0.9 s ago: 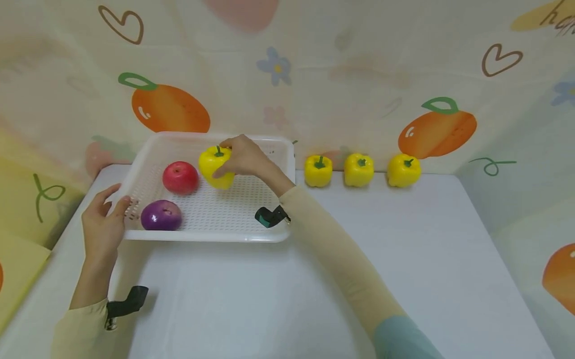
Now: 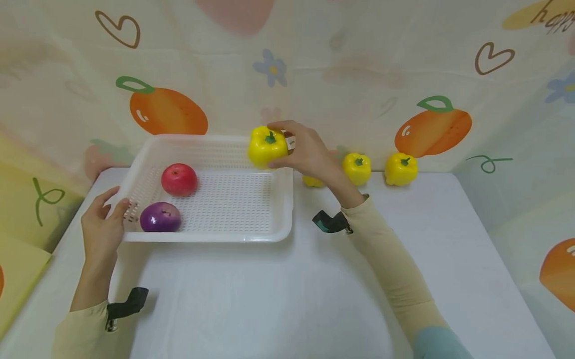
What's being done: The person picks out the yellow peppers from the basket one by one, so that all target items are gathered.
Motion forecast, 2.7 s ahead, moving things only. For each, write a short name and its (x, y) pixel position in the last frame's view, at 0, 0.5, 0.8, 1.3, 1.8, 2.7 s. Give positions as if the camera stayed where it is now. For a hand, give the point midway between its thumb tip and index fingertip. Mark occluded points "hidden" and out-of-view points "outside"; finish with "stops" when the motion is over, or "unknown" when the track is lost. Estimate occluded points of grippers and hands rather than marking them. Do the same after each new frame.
yellow bell pepper: (267, 147) (311, 145) (344, 146) (390, 150) (430, 153) (440, 172)
right hand: (264, 146) (306, 146) (338, 145) (385, 148) (425, 151) (438, 169)

